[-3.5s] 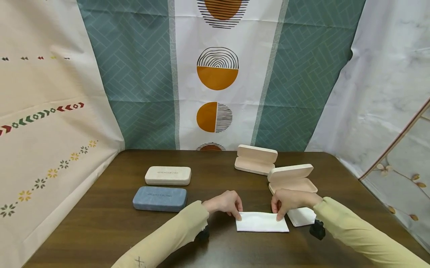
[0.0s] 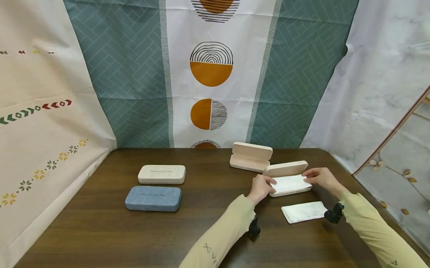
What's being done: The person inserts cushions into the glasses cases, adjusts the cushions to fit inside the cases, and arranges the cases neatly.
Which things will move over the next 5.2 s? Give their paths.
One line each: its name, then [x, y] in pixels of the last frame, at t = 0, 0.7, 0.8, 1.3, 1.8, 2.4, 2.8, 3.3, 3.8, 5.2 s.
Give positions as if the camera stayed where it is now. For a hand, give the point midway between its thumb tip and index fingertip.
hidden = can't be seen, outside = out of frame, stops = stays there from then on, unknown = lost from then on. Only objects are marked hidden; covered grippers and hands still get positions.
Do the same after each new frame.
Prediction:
white folded cushion cloth: [290, 183] [290, 184] [290, 184] [287, 185] [283, 185] [272, 186] stops
cream glasses case: [288, 179] [288, 179] [288, 179] [287, 179] [284, 179] [273, 180] stops
left hand: [275, 189] [271, 188] [271, 188] [268, 187] [262, 185] [251, 185] [247, 182] [246, 167] [253, 167] [254, 172]
right hand: [302, 178] [301, 180] [301, 180] [302, 181] [301, 183] [290, 185] [290, 181] [291, 167] [288, 165] [288, 172]

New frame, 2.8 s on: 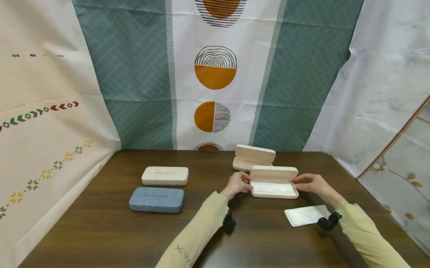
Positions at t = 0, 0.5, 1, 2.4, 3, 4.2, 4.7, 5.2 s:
left hand: [250, 184] [250, 169] [256, 169] [257, 174] [257, 177] [257, 180] stops
right hand: [293, 183] [294, 170] [291, 168] [291, 175] [294, 178] [293, 180] [293, 182] [293, 184]

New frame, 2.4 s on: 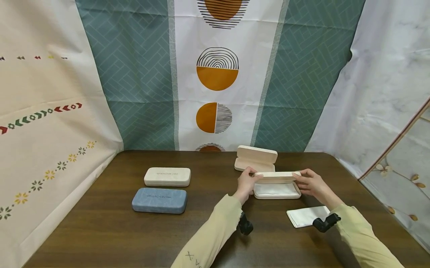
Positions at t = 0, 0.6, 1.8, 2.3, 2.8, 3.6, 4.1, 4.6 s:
cream glasses case: [277, 185] [277, 186] [277, 187] [277, 187] [277, 188] [277, 190] [260, 193] [241, 197]
left hand: [259, 175] [259, 178] [259, 181] [259, 181] [259, 183] [258, 189] [239, 189] [219, 194]
right hand: [293, 176] [296, 179] [295, 181] [295, 183] [295, 184] [295, 188] [276, 190] [257, 194]

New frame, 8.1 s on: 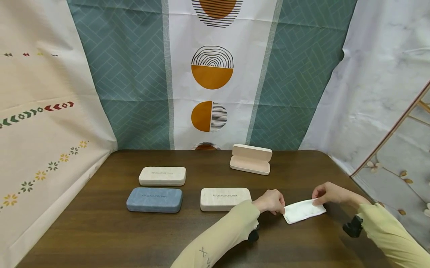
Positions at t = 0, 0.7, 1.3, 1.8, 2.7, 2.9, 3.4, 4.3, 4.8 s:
white folded cushion cloth: [304, 211] [290, 190] [272, 176] [257, 171] [251, 164] [250, 163] [250, 162] [250, 162] [250, 165]
left hand: [281, 212] [269, 187] [251, 168] [239, 167] [233, 163] stops
right hand: [313, 202] [301, 185] [286, 172] [268, 169] [263, 164] stops

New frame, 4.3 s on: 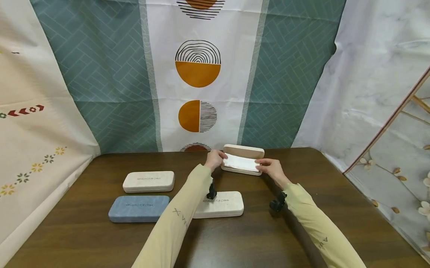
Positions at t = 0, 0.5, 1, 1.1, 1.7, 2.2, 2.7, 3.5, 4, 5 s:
pinkish-white glasses case: [243, 160] [243, 160] [242, 160] [242, 160] [237, 161] [236, 161] [236, 160] [236, 163] [236, 164] [236, 166]
left hand: [223, 162] [222, 164] [220, 161] [220, 162] [216, 164] [216, 150] [221, 151] [218, 152] [218, 155] [221, 158]
right hand: [255, 165] [255, 166] [259, 164] [259, 164] [254, 164] [255, 153] [251, 152] [253, 152] [253, 155] [251, 159]

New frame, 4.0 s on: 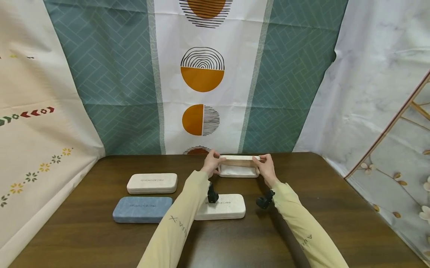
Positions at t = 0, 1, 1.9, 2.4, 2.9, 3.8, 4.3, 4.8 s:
pinkish-white glasses case: [239, 166] [238, 168] [238, 169] [238, 169] [239, 169] [237, 170] [221, 173] [212, 177]
left hand: [221, 157] [223, 161] [223, 162] [223, 162] [223, 163] [221, 168] [204, 172] [193, 177]
right hand: [255, 158] [253, 162] [252, 163] [252, 162] [252, 164] [252, 168] [237, 169] [227, 172]

